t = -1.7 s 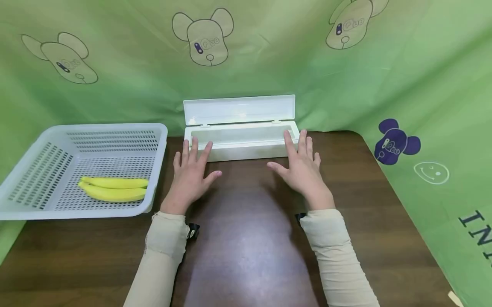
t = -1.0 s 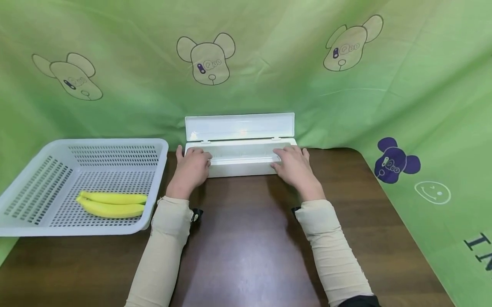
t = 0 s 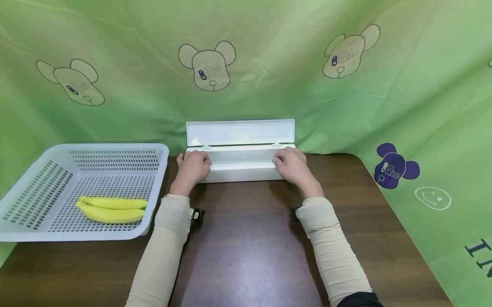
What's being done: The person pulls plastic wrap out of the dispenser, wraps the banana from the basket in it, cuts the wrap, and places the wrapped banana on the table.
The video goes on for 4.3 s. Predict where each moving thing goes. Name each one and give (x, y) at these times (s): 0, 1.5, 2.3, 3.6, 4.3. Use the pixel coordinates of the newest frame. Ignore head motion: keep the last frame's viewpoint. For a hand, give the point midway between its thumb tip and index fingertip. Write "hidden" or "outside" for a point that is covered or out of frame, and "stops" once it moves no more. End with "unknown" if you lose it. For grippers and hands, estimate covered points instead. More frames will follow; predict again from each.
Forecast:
clear plastic wrap sheet: (241, 163) (243, 157) (241, 158) (241, 156) (244, 143)
left hand: (222, 163) (227, 154) (220, 155) (219, 147) (217, 125)
right hand: (288, 161) (287, 150) (285, 153) (289, 147) (294, 126)

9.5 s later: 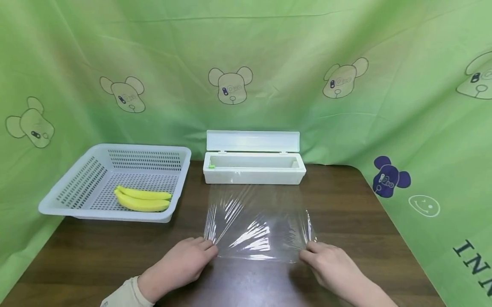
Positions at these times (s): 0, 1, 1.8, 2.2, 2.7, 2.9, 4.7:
left hand: (223, 255) (224, 272) (224, 267) (228, 256) (229, 252) (229, 252) (136, 189)
right hand: (320, 259) (308, 269) (306, 269) (302, 257) (301, 246) (302, 241) (311, 167)

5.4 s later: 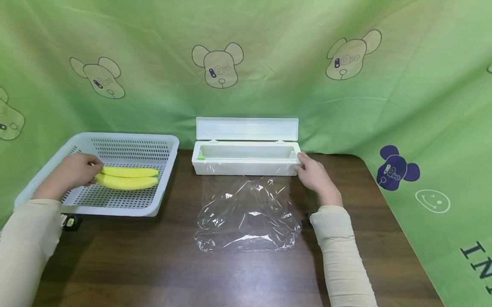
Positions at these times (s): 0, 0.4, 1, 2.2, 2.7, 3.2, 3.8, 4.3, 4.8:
yellow banana bunch: (128, 177) (137, 164) (182, 168) (248, 203) stops
left hand: (115, 167) (123, 156) (171, 159) (237, 191) (240, 187) (233, 229) (222, 247) (215, 238) (209, 233)
right hand: (310, 158) (310, 158) (310, 159) (309, 159) (304, 156) (277, 223) (289, 240) (293, 235) (303, 224)

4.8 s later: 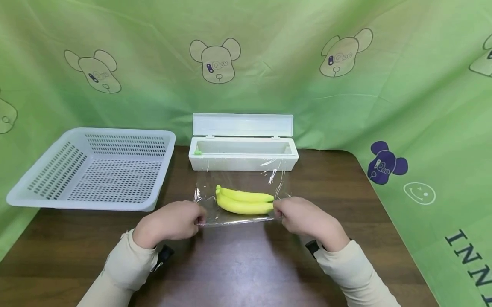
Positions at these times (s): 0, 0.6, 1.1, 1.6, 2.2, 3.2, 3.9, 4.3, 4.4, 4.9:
yellow banana bunch: (244, 200) (244, 200) (244, 200) (246, 189) (245, 191) (244, 189) (245, 186) (245, 183) (244, 182) hidden
clear plastic wrap sheet: (242, 198) (243, 189) (247, 184) (247, 183) (246, 183) (245, 183) (245, 181) (246, 180) (245, 179) hidden
left hand: (208, 225) (213, 200) (226, 180) (225, 180) (225, 181) (228, 185) (234, 186) (235, 182) (235, 181) unknown
right hand: (299, 216) (294, 193) (296, 184) (292, 187) (292, 188) (286, 190) (281, 193) (282, 184) (281, 180) unknown

